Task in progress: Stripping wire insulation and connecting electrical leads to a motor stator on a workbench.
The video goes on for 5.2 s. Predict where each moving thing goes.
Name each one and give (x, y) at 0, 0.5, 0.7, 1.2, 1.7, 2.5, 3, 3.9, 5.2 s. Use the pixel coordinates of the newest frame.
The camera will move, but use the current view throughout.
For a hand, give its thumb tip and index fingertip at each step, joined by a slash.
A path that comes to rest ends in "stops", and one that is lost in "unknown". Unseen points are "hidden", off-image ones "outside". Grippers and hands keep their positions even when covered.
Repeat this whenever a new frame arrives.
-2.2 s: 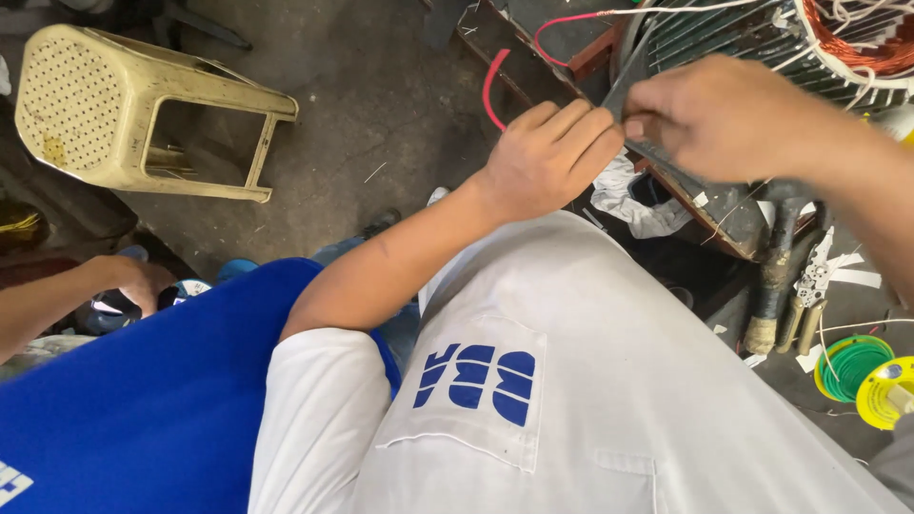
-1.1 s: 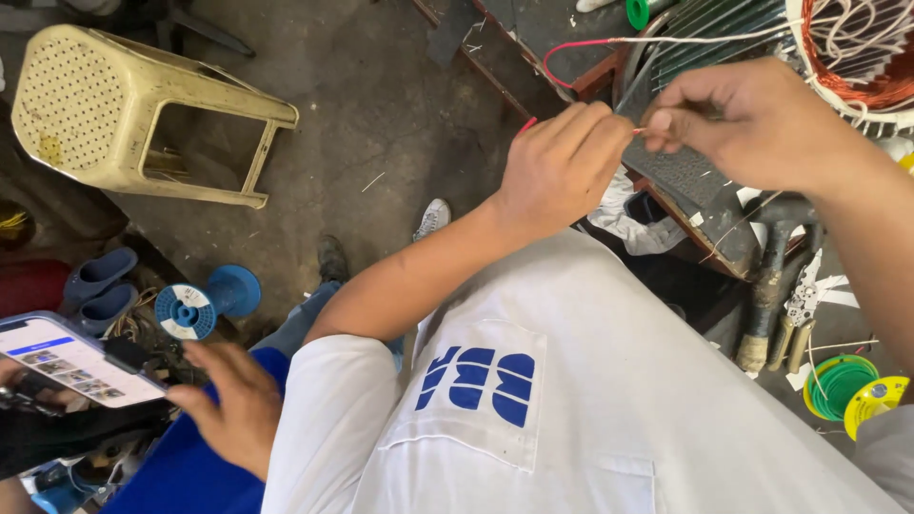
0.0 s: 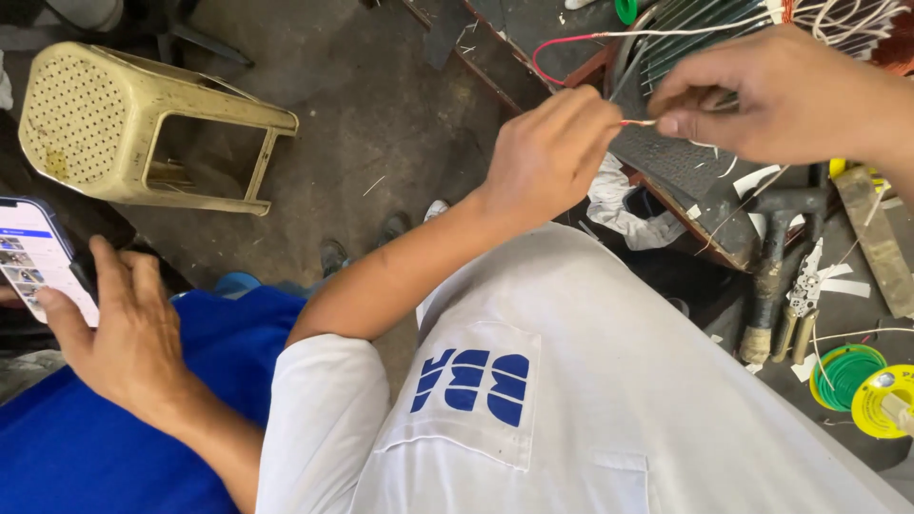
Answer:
short red insulated wire: (600, 124) (571, 143) (591, 144) (607, 129) (623, 143) (629, 157) (555, 146) (581, 160) (574, 155)
white-sleeved stator lead wire: (785, 72) (785, 72) (785, 72) (785, 72) (785, 72) (705, 131) (721, 107) (663, 128) (676, 133)
left hand: (605, 120)/(608, 131) (620, 132)/(615, 145) (613, 134)/(614, 142) (614, 122)/(613, 129) (613, 141)/(605, 138) (623, 158)/(616, 168) (607, 142)/(594, 154) (610, 151)/(605, 161) (639, 139)/(638, 148)
right hand: (667, 128)/(658, 126) (645, 136)/(641, 121) (645, 120)/(645, 122) (672, 109)/(666, 98) (646, 132)/(645, 133) (634, 144)/(623, 110) (651, 197)/(643, 197) (633, 126)/(667, 123) (677, 119)/(689, 116)

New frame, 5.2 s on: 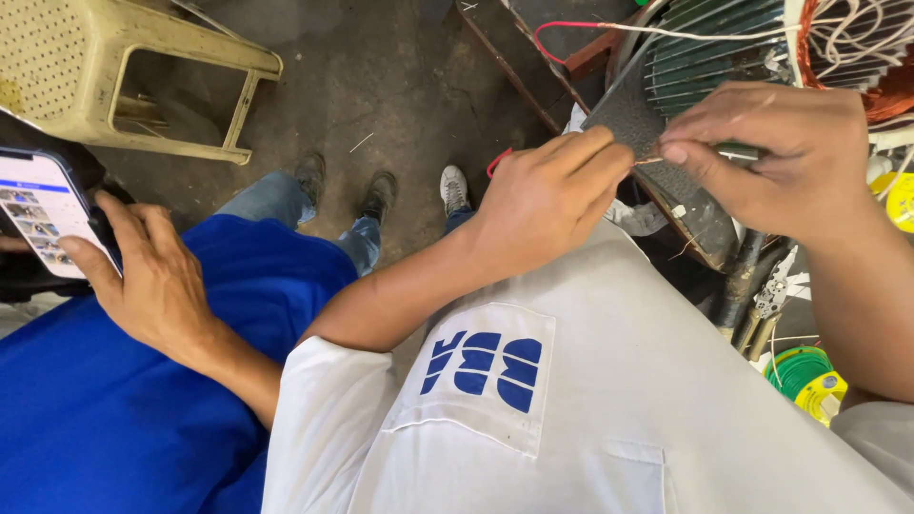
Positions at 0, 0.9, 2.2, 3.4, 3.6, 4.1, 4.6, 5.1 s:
short red insulated wire: (550, 171) (572, 184) (565, 178) (566, 165) (572, 167) (583, 166) (590, 166) (594, 177)
white-sleeved stator lead wire: (657, 156) (718, 132) (702, 127) (642, 151) (652, 144) (638, 144) (643, 148) (678, 150)
left hand: (617, 164)/(615, 172) (609, 164)/(606, 186) (608, 161)/(598, 182) (611, 157)/(601, 178) (608, 150)/(603, 170) (608, 134)/(624, 140) (623, 139)/(630, 149) (623, 150)/(633, 157)
right hand: (658, 145)/(670, 143) (629, 205)/(641, 214) (630, 167)/(623, 162) (619, 146)/(641, 145) (618, 161)/(620, 132) (629, 139)/(640, 146) (635, 142)/(643, 141) (685, 123)/(630, 123)

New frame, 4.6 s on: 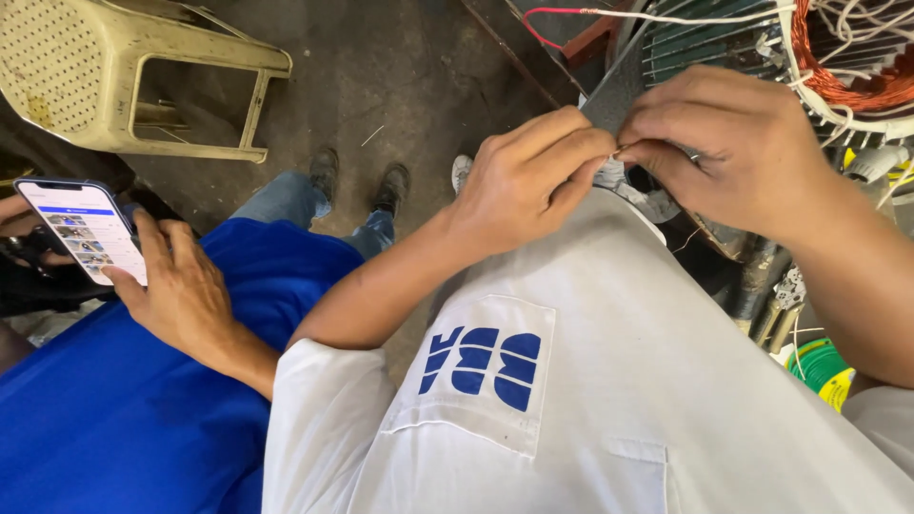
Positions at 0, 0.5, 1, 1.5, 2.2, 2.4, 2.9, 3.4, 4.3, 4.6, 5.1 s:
short red insulated wire: (564, 174) (567, 186) (471, 171) (553, 178) (561, 174) (555, 175) (563, 168) (564, 147) (574, 123) (553, 115) (561, 121)
white-sleeved stator lead wire: (621, 151) (653, 156) (655, 136) (669, 136) (662, 150) (658, 144) (669, 149) (633, 135) (633, 135) (791, 93) (626, 128)
left hand: (596, 146)/(604, 155) (595, 157)/(607, 163) (582, 161)/(585, 163) (582, 163)/(587, 177) (589, 165)/(593, 175) (586, 163)/(588, 172) (591, 161)/(588, 174) (597, 134)/(598, 147) (601, 124)/(598, 135) (597, 124)/(583, 137) (595, 125)/(590, 135)
right hand: (617, 143)/(624, 142) (670, 121)/(613, 122) (616, 111)/(628, 114) (629, 178)/(629, 182) (644, 171)/(646, 145) (618, 162)/(636, 160) (628, 168)/(619, 147) (615, 119)/(619, 122) (606, 155)/(622, 143) (619, 98)/(635, 137) (624, 106)/(621, 112)

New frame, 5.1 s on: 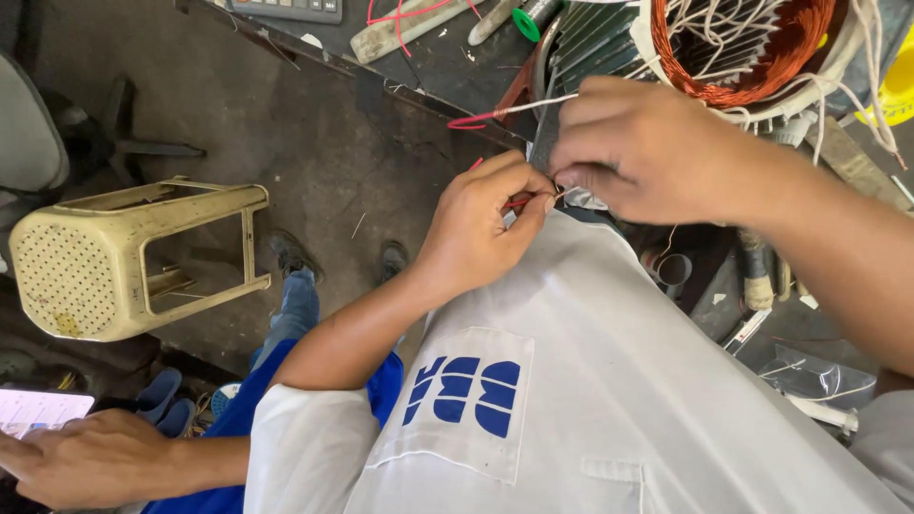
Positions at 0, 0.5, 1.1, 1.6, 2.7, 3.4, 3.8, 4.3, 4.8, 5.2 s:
short red insulated wire: (516, 203) (516, 207) (516, 209) (523, 210) (536, 226) (525, 232) (462, 198) (487, 208) (512, 218) (533, 227)
white-sleeved stator lead wire: (571, 190) (636, 167) (682, 131) (600, 184) (578, 201) (635, 168) (598, 199) (567, 203) (653, 167) (652, 162)
left hand: (544, 196)/(544, 205) (548, 202)/(553, 208) (559, 206)/(552, 215) (548, 202)/(550, 209) (561, 207)/(560, 222) (558, 213)/(566, 228) (552, 212)/(553, 225) (555, 209)/(556, 216) (573, 214)/(582, 223) (565, 211)/(571, 223)
right hand: (562, 173)/(561, 179) (587, 235)/(587, 229) (568, 180)/(598, 205) (573, 209)/(568, 191) (580, 190)/(583, 190) (598, 244)/(599, 242) (624, 240)/(604, 212) (571, 182)/(573, 177) (613, 226)/(605, 222) (591, 207)/(607, 209)

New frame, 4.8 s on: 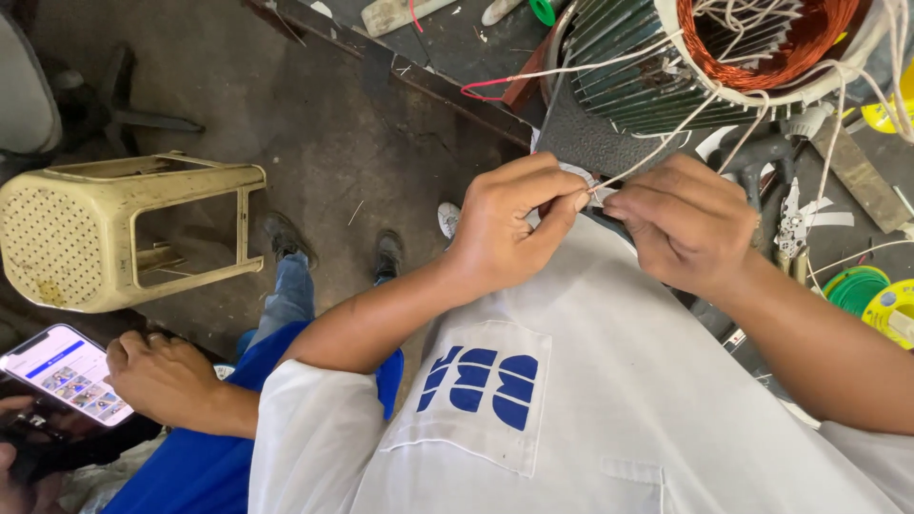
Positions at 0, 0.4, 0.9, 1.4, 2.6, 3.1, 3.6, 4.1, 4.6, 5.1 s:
short red insulated wire: (516, 193) (537, 202) (528, 202) (469, 172) (531, 215) (540, 222) (542, 222) (539, 226) (486, 191) (496, 190)
white-sleeved stator lead wire: (664, 144) (663, 141) (683, 112) (594, 181) (593, 191) (607, 192) (594, 206) (698, 103) (656, 153) (689, 110)
left hand: (579, 190)/(588, 199) (571, 187)/(576, 200) (563, 191)/(562, 211) (557, 195)/(558, 211) (565, 198)/(556, 223) (576, 208)/(570, 229) (574, 213)/(572, 233) (572, 207)/(566, 229) (582, 215)/(577, 237) (580, 211)/(580, 230)
right hand: (618, 205)/(611, 201) (596, 188)/(612, 190) (577, 185)/(602, 197) (600, 173)/(597, 169) (579, 196)/(588, 199) (598, 201)/(574, 167) (594, 204)/(584, 201) (581, 181)/(583, 194) (618, 234)/(614, 222) (598, 213)/(597, 209)

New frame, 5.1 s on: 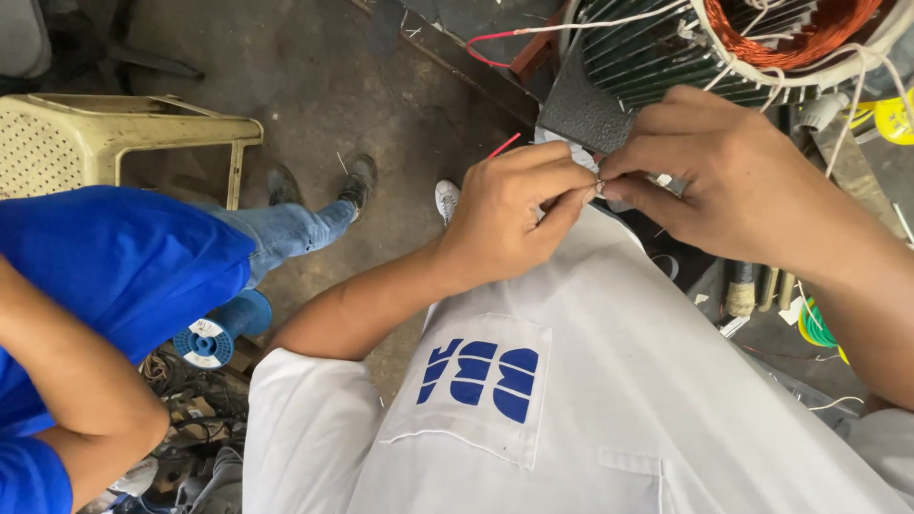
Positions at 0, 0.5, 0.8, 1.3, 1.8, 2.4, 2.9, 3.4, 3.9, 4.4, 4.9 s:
short red insulated wire: (500, 150) (543, 185) (466, 147) (441, 147) (537, 176) (438, 176) (536, 163) (561, 175) (538, 214) (555, 235) (571, 254)
white-sleeved stator lead wire: (714, 81) (717, 78) (621, 162) (587, 155) (710, 78) (714, 79) (590, 148) (692, 123) (676, 133) (691, 130) (691, 134)
metal wire stripper pliers: (777, 286) (777, 286) (777, 286) (777, 286) (777, 286) (777, 286) (777, 286) (777, 286) (839, 258) (885, 342) hidden
left hand: (585, 181)/(583, 202) (594, 182)/(586, 203) (577, 177)/(571, 198) (566, 155)/(556, 173) (567, 161)/(562, 179) (570, 162)/(550, 176) (565, 159)/(567, 164) (603, 171)/(616, 179) (582, 194)/(601, 190) (608, 201)/(624, 199) (610, 216)/(631, 209)
right hand: (603, 188)/(602, 183) (597, 150)/(619, 164) (601, 180)/(602, 154) (586, 156)/(592, 150) (590, 151)/(584, 153) (573, 160)/(583, 161) (605, 178)/(608, 138) (791, 277)/(808, 264) (765, 274)/(777, 281) (794, 341)/(776, 339) (785, 354)/(831, 316)

